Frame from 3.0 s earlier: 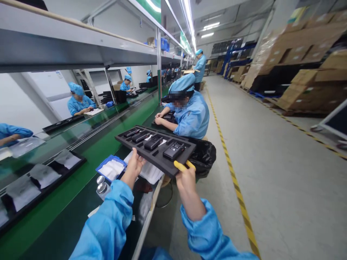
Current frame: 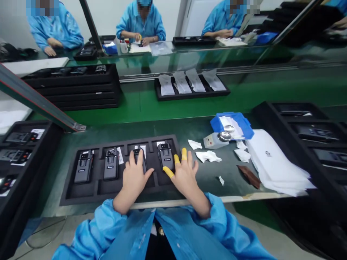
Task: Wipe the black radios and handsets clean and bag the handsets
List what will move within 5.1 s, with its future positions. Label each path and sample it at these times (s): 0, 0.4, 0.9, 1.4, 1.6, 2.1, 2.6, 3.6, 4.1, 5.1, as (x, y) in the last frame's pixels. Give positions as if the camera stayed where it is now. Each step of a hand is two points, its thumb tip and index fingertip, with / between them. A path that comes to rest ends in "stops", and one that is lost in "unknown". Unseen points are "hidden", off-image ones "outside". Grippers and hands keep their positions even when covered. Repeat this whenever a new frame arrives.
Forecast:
black handheld radio: (166, 156) (158, 156) (158, 157) (159, 158) (158, 158) (157, 157) (156, 157) (157, 159) (159, 158) (157, 154)
small white wiping cloth: (195, 144) (195, 144) (195, 144) (195, 144) (195, 144) (195, 144) (195, 144) (156, 152) (157, 154) (156, 158)
left hand: (150, 167)/(141, 150) (140, 164)/(131, 150) (149, 175)/(143, 158) (150, 175)/(143, 158) (150, 175)/(144, 158) (149, 169)/(136, 153) (146, 166)/(139, 146) (156, 174)/(163, 170) stops
right hand: (165, 164)/(172, 157) (156, 169)/(162, 156) (155, 171)/(161, 157) (156, 171)/(161, 157) (155, 170)/(164, 153) (157, 169)/(168, 149) (210, 168)/(207, 159) (165, 157)/(157, 157) stops

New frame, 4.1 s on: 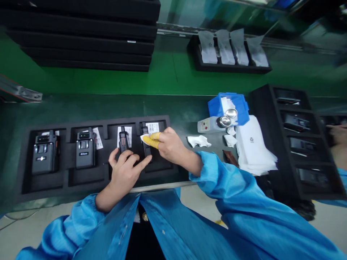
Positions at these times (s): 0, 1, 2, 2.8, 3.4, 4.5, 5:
black handheld radio: (124, 142) (122, 142) (120, 143) (128, 154) (122, 151) (123, 159) (126, 158)
black handheld radio: (146, 142) (144, 137) (145, 138) (153, 153) (152, 153) (147, 158) (147, 158)
small white wiping cloth: (144, 138) (142, 144) (186, 122) stops
left hand: (138, 161)/(151, 157) (140, 159)/(148, 157) (130, 147)/(113, 131) (125, 155)/(125, 144) (125, 151)/(120, 141) (115, 137)/(133, 142) (119, 137)/(133, 140)
right hand: (153, 143)/(142, 142) (151, 144)/(142, 144) (141, 148)/(151, 128) (149, 158)/(151, 147) (149, 158)/(150, 146) (150, 151)/(135, 154) (153, 158)/(138, 148)

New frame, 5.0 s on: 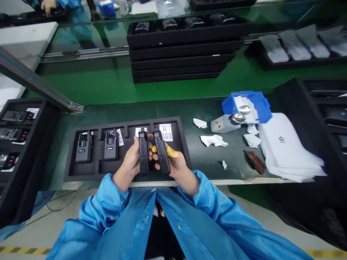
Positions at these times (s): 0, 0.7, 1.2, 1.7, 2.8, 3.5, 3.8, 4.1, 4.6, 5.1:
black handheld radio: (84, 147) (84, 147) (84, 144) (76, 147) (76, 152) (99, 148) (95, 148) (103, 149) (106, 157) (98, 162)
black handheld radio: (111, 145) (111, 145) (111, 145) (109, 145) (105, 144) (123, 142) (121, 140) (121, 149) (124, 150) (137, 149)
black handheld radio: (143, 152) (141, 125) (143, 129) stops
black handheld radio: (162, 152) (166, 127) stops
left hand: (138, 134)/(149, 138) (149, 131)/(144, 119) (93, 148)/(82, 142) (77, 147)/(73, 141) (93, 162)/(74, 143) (91, 144)/(95, 139) (93, 146)/(100, 139) (102, 149)/(109, 142) (104, 151)/(110, 147) (108, 161)/(102, 154)
right hand: (166, 149)/(153, 143) (168, 127)/(174, 115) (119, 150)/(122, 140) (109, 156)/(114, 142) (103, 158)/(107, 135) (128, 139)/(129, 136) (118, 157)/(137, 124) (121, 162)/(130, 128) (126, 163)/(127, 135) (136, 161)/(138, 143)

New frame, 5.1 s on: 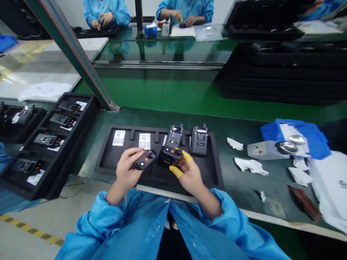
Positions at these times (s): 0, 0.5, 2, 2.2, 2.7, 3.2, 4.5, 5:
black handheld radio: (144, 160) (135, 150) (120, 133) stops
black handheld radio: (171, 155) (168, 162) (177, 159) (181, 163) (178, 152) (167, 152) (168, 164) (169, 168)
small white wiping cloth: (235, 144) (235, 144) (235, 144) (235, 144) (235, 144) (238, 138) (174, 154) (171, 158)
left hand: (145, 161)/(144, 153) (130, 151)/(134, 141) (123, 125)/(121, 128) (124, 127)/(120, 125) (185, 172)/(178, 153) (174, 164)/(167, 155) (177, 180)/(167, 153) (178, 182)/(170, 155)
right hand: (169, 167)/(172, 150) (174, 172)/(169, 147) (184, 164)/(181, 151) (186, 171)/(185, 146) (198, 161)/(200, 141) (254, 145)/(243, 143) (187, 163)/(173, 164) (188, 165)/(174, 167)

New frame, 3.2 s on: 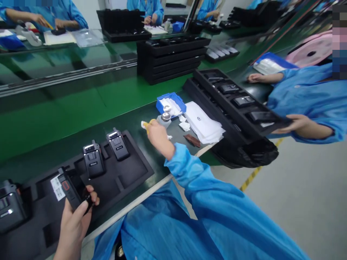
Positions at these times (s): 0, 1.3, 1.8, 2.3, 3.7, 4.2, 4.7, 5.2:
black handheld radio: (10, 208) (10, 208) (10, 208) (10, 208) hidden hidden (22, 236) (88, 206)
black handheld radio: (74, 191) (85, 201) (86, 206) (84, 198) (50, 179) stops
small white wiping cloth: (144, 125) (84, 186) (81, 193) (98, 161) (167, 113) (165, 110) (127, 132) (90, 179)
left hand: (87, 197)/(85, 187) (96, 212)/(83, 186) (96, 215)/(85, 187) (94, 217)/(83, 187) unknown
right hand: (151, 126)/(148, 127) (92, 191)/(82, 201) (91, 194)/(83, 204) (108, 163)/(93, 168) (176, 117)/(171, 116) (166, 113)/(162, 114) (125, 137)/(122, 129) (87, 183)/(78, 185)

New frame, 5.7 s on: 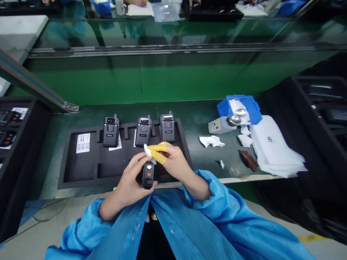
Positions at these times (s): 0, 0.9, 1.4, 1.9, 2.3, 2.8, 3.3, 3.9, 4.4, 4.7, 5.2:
black handheld radio: (148, 174) (151, 168) (152, 167) (145, 162) (150, 167) (151, 175) (151, 173) (152, 174) (151, 173) (148, 175) (94, 143)
small white wiping cloth: (148, 151) (202, 157) (204, 161) (243, 114) (233, 120) (153, 162) (154, 159) (159, 155) (155, 159) (158, 155) (163, 151)
left hand: (152, 178)/(153, 158) (155, 171)/(153, 154) (158, 169)/(154, 150) (152, 163)/(144, 147) (155, 168)/(151, 153) (158, 176)/(156, 159) (157, 173)/(155, 157) (156, 173)/(155, 158) (157, 173)/(155, 159) (154, 173)/(152, 159) (107, 144)/(89, 131)
right hand: (151, 154)/(148, 152) (205, 163)/(200, 164) (211, 160)/(206, 155) (247, 123)/(242, 118) (238, 123)/(234, 127) (165, 172)/(155, 172) (167, 167)/(158, 169) (171, 162)/(161, 163) (170, 167)/(161, 171) (172, 160)/(163, 166) (175, 157)/(167, 160)

